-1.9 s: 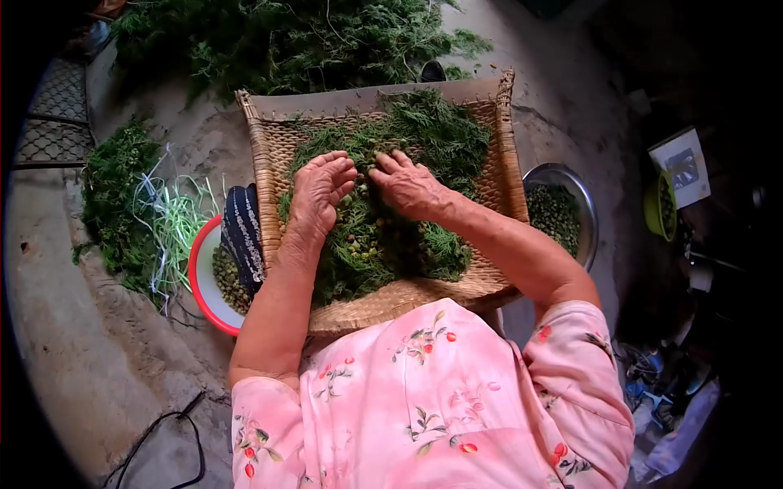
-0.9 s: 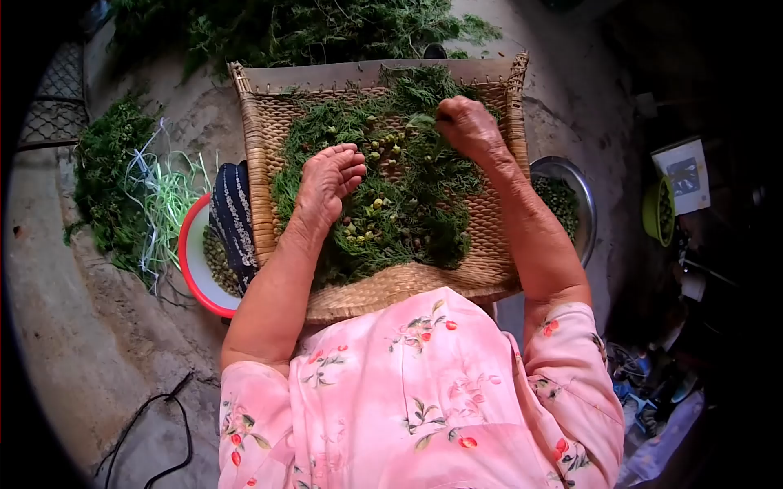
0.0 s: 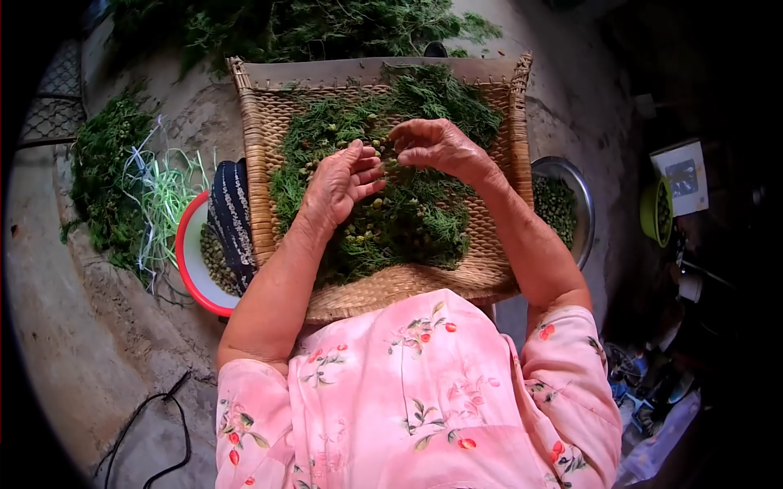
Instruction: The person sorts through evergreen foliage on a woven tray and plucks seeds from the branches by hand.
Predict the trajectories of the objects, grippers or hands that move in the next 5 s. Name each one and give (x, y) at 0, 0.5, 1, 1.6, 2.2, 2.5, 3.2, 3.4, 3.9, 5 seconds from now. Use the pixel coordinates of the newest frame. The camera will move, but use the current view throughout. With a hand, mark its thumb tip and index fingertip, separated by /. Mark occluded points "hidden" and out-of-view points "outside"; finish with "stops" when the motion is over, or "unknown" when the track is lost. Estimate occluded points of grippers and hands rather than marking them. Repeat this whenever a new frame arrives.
left hand: (357, 140)/(372, 151) (347, 136)/(362, 147) (339, 135)/(360, 147) (342, 137)/(360, 150) (334, 137)/(354, 147) (332, 135)/(351, 144) (336, 136)/(353, 146) (335, 135)/(354, 146) (331, 135)/(350, 145) (360, 146)/(365, 140)
right hand: (400, 152)/(392, 140) (407, 137)/(404, 132) (395, 156)/(388, 149) (390, 141)/(392, 134) (432, 142)/(429, 140) (408, 133)/(396, 124) (392, 144)/(390, 139) (371, 143)/(371, 137) (389, 143)/(384, 135) (368, 137)/(364, 137)

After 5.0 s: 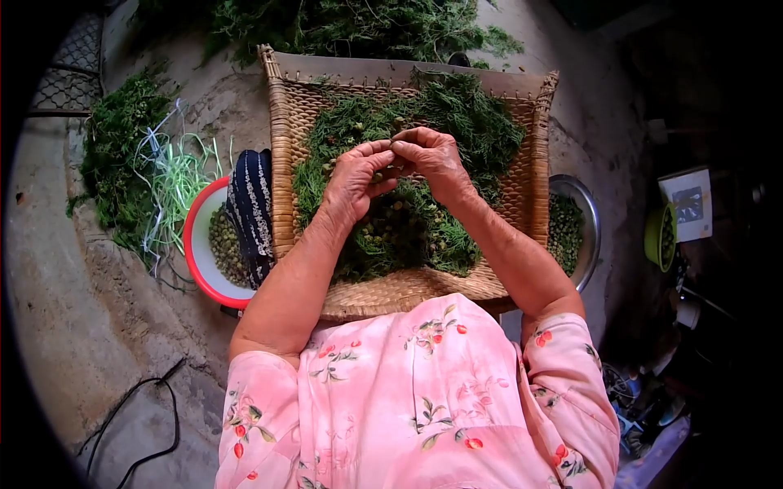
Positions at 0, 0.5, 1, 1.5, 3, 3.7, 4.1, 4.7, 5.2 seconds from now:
handful of green seeds: (378, 175) (380, 178) (372, 171) (348, 154) (326, 143) (334, 147) (357, 165) (360, 159) (331, 143)
left hand: (388, 149)/(393, 143) (397, 153)/(396, 150) (378, 141)/(380, 141) (344, 126)/(349, 122) (321, 113)/(329, 120) (334, 115)/(341, 124) (371, 131)/(371, 134) (370, 130)/(370, 130) (325, 112)/(326, 108)
right hand: (398, 141)/(393, 141) (408, 135)/(404, 139) (389, 154)/(390, 151) (413, 124)/(402, 115) (415, 140)/(408, 127) (404, 134)/(407, 124) (383, 131)/(381, 124) (403, 120)/(398, 114) (380, 142)/(381, 134)

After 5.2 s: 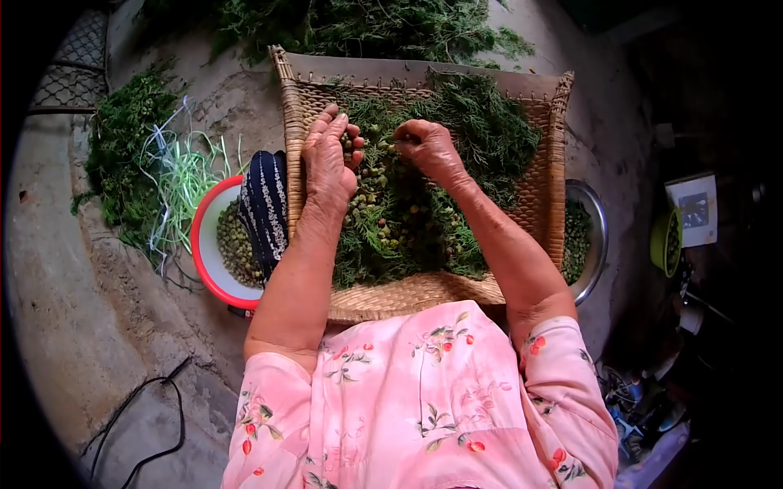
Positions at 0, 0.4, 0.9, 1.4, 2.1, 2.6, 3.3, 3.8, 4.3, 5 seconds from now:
handful of green seeds: (347, 145) (347, 147) (350, 148) (365, 155) (348, 148) (340, 141) (333, 137) (343, 143) (336, 136) (344, 142)
left hand: (342, 114)/(342, 109) (339, 114)/(348, 119) (342, 115)/(352, 120) (351, 115)/(372, 127) (338, 112)/(353, 122) (327, 103)/(347, 113) (319, 101)/(338, 108) (332, 107)/(348, 117) (320, 101)/(341, 108) (332, 105)/(350, 114)
right hand: (397, 145)/(397, 137) (407, 135)/(407, 130) (410, 161)/(403, 150) (383, 139)/(384, 122) (387, 159)/(391, 151) (393, 141)/(377, 131) (403, 139)/(393, 130) (388, 142)/(391, 135) (369, 159)/(375, 146) (397, 116)/(396, 113)

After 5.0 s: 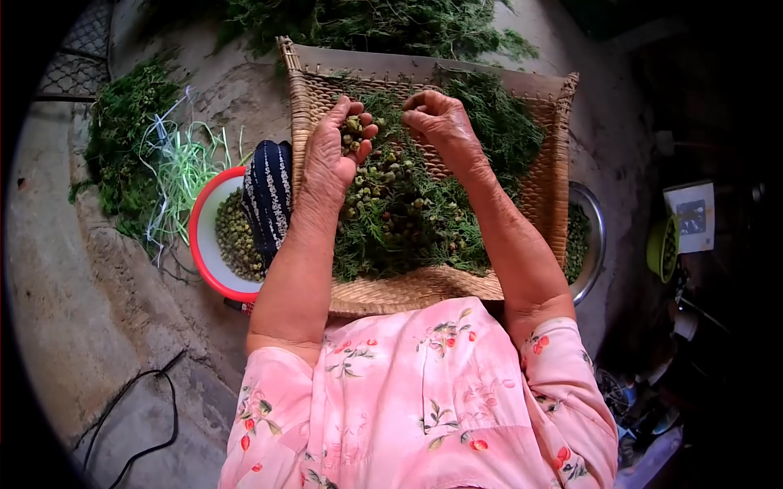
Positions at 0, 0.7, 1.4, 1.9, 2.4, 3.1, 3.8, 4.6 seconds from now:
handful of green seeds: (351, 134) (353, 132) (368, 142) (362, 139) (365, 142) (365, 145) (376, 141) hidden
left hand: (341, 97)/(358, 107) (341, 97)/(356, 105) (355, 105)/(370, 118) (357, 109)/(367, 111) (351, 106)/(367, 115) (347, 105)/(374, 107) (358, 109)/(380, 116) (399, 131)/(396, 121)
right hand: (405, 111)/(404, 108) (383, 156)/(372, 151) (385, 122)/(383, 113) (403, 162)/(394, 154) (382, 134)/(377, 118) (387, 148)/(361, 125) (393, 118)/(386, 116) (410, 118)/(378, 119)

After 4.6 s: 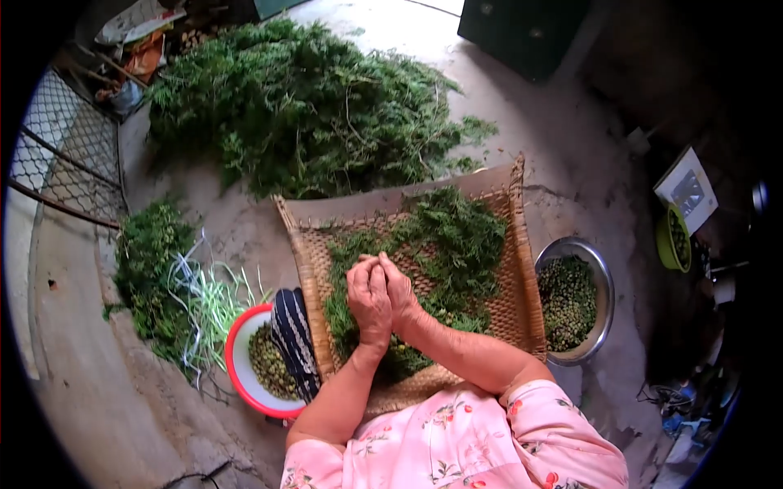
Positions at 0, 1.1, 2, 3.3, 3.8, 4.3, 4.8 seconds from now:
steel basin of seeds: (566, 301) (566, 301) (566, 301) (566, 301) (569, 302) (554, 337) (553, 358)
left hand: (377, 269)/(375, 260) (436, 284)/(409, 252) (348, 343)/(312, 308) (337, 346)/(308, 308) (340, 342)/(310, 305) stops
right hand: (384, 256)/(361, 261) (407, 263)/(386, 256) (465, 280)/(455, 288) (545, 297)/(547, 297) (529, 335)/(517, 338) (535, 392)/(528, 398) (529, 395)/(526, 399)

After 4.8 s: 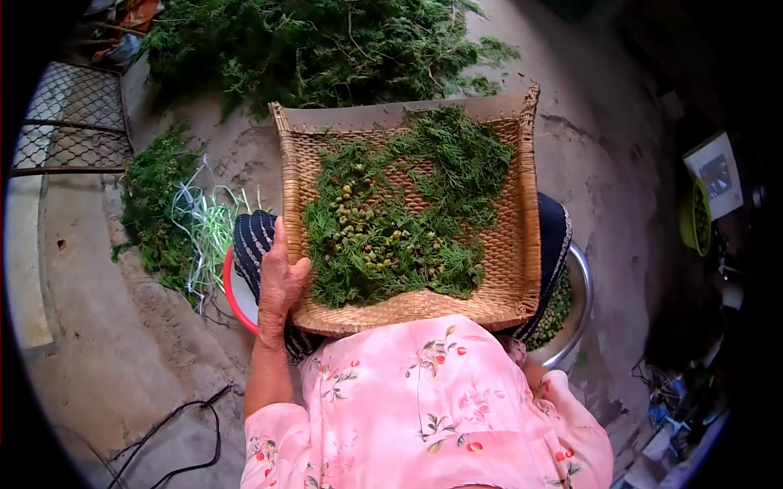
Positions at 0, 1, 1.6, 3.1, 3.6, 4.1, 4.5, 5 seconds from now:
steel basin of seeds: (552, 308) (531, 296) (531, 296) hidden hidden hidden hidden hidden
left hand: (302, 259)/(280, 217) (301, 255)/(280, 212) (308, 250)/(282, 216) (319, 176)/(306, 151) stops
right hand: (521, 343)/(518, 345) (365, 171)/(354, 158) (347, 227)/(335, 208) (407, 161)/(401, 153) (431, 151)/(427, 149) (413, 178)/(416, 170) (429, 157)/(426, 150) (401, 176)/(403, 164)

